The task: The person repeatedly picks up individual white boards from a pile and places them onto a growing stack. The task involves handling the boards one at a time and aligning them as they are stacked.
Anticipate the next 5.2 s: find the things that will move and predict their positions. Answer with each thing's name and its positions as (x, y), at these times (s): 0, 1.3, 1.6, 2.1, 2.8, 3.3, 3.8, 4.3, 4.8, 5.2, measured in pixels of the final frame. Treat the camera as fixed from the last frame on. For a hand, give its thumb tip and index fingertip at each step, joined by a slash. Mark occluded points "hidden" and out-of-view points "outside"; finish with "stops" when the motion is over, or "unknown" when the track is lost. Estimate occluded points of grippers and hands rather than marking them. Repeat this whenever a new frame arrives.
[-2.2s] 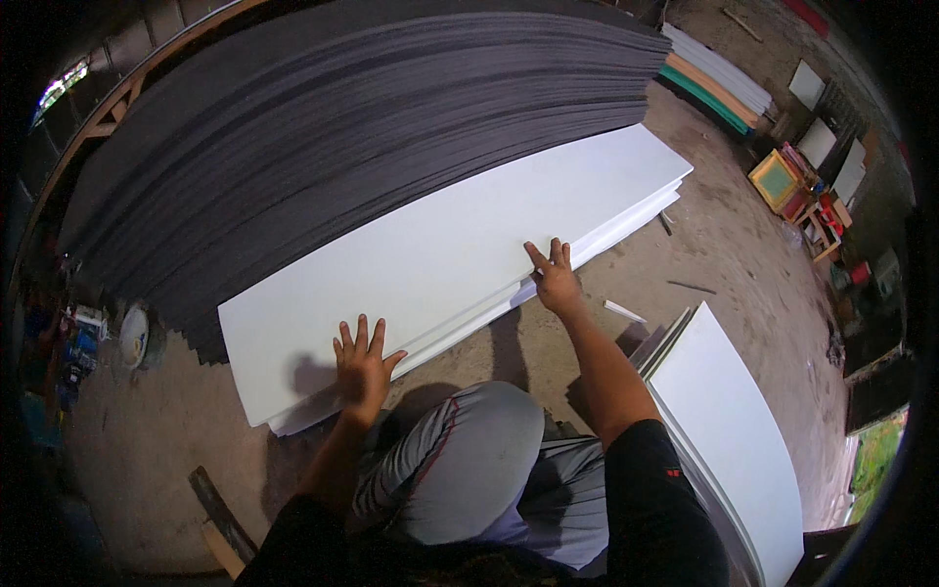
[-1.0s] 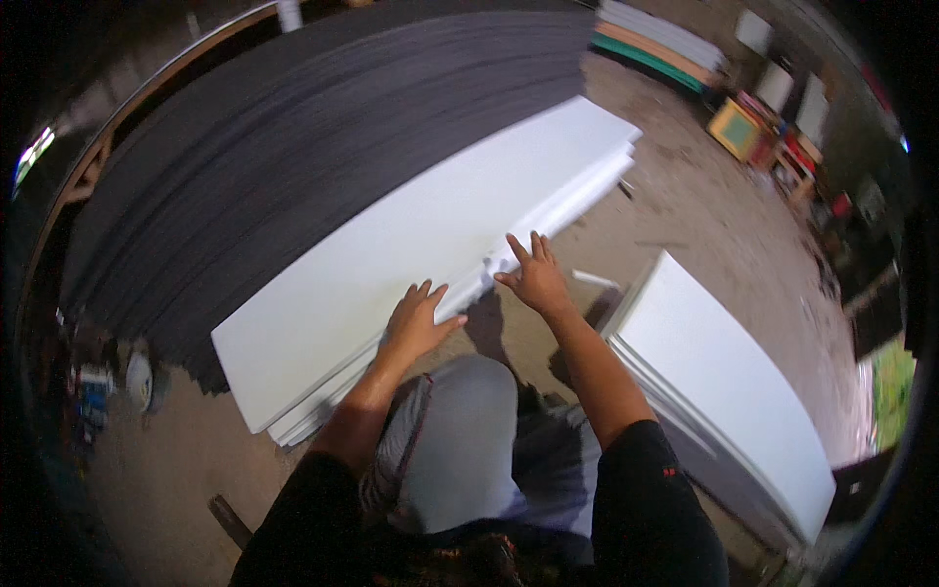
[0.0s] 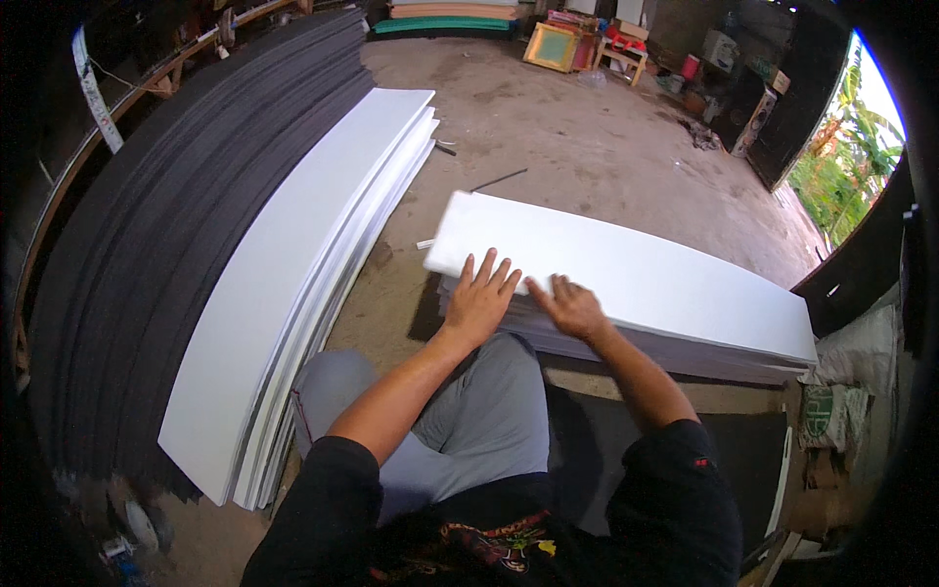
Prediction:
long white board: (631, 279) (399, 330) (279, 341) (240, 314) (227, 318) (226, 332) (226, 331) (224, 334) (227, 316) (242, 287)
left hand: (500, 298)/(510, 272) (268, 415)/(266, 375) (231, 483)/(213, 459) (259, 470)/(239, 444) (277, 420)/(247, 403) (281, 399)/(254, 386) (282, 397)/(256, 384) (284, 393)/(259, 380) (279, 399)/(254, 387) (276, 406)/(251, 394)
right hand: (548, 302)/(528, 278) (636, 329)/(631, 308) (517, 247)/(501, 229) (367, 234)/(342, 216) (326, 292)/(299, 285) (332, 277)/(307, 268) (332, 274)/(308, 267) (336, 268)/(312, 261) (333, 279)/(309, 270) (324, 288)/(302, 277)

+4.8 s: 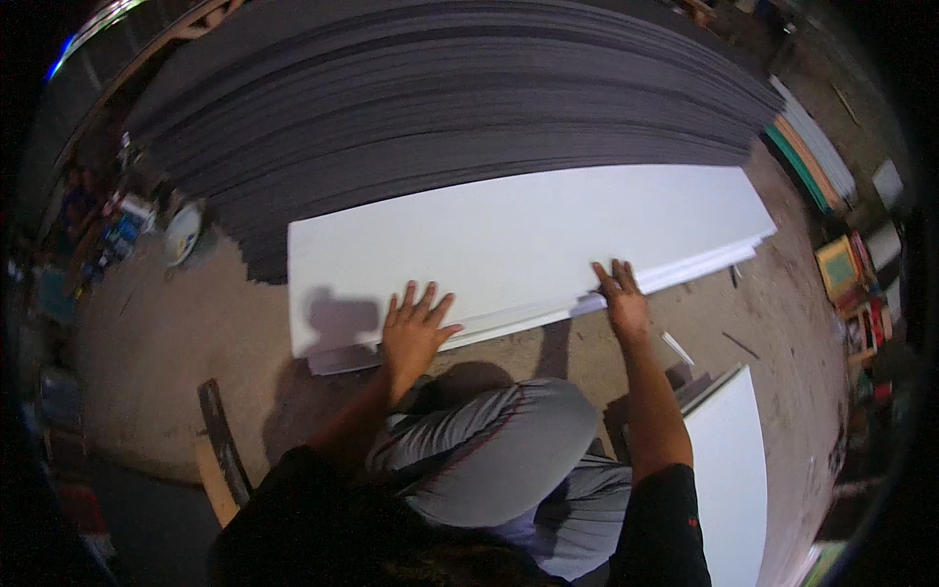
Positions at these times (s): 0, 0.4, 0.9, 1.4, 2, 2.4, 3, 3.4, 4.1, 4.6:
long white board: (528, 242) (571, 238) (628, 256) (628, 256) (628, 256) (628, 256) (628, 256) (628, 256) hidden hidden
long white board: (731, 492) (731, 492) (731, 492) (767, 562) (761, 557) (753, 529) (707, 466) (635, 343) (527, 248) (502, 251)
left hand: (458, 330)/(448, 296) (445, 328)/(436, 295) (589, 349)/(589, 313) (673, 460)/(687, 435) (680, 464)/(694, 458) (611, 368)/(662, 376) (334, 318)/(378, 296) (275, 355)/(286, 321) (382, 351)/(381, 315) (441, 342)/(428, 306)
right hand: (601, 291)/(595, 264) (587, 289)/(583, 261) (632, 355)/(661, 325) (677, 509)/(713, 489) (669, 492)/(695, 482) outside/(686, 573) (727, 492)/(740, 475) (741, 367)/(744, 342) (616, 293)/(604, 262) (623, 288)/(619, 259)

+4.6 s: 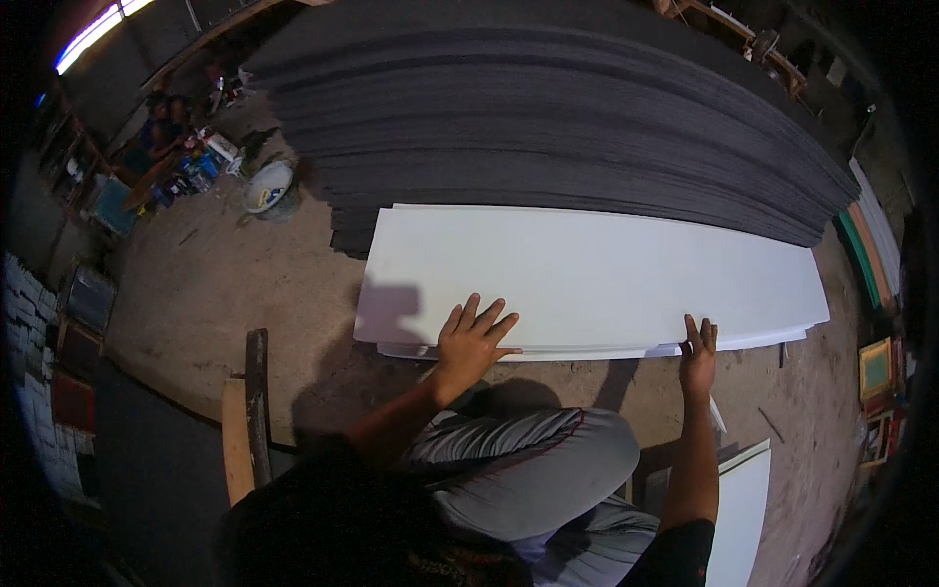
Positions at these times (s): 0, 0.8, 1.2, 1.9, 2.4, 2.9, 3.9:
long white board: (594, 282) (636, 272) (640, 275) (642, 260) stops
long white board: (738, 536) (738, 536) (738, 536) (738, 536) outside hidden outside
left hand: (515, 352)/(514, 315) (515, 345)/(512, 304) (516, 340)/(509, 303) (624, 373)/(628, 333) (679, 497)/(702, 474) (699, 487)/(713, 487) (624, 339)/(673, 362)
right hand: (686, 344)/(690, 316) (670, 334)/(686, 309) (669, 332)/(684, 308) (672, 375)/(702, 355) (670, 553)/(700, 545) (670, 548)/(698, 541) outside

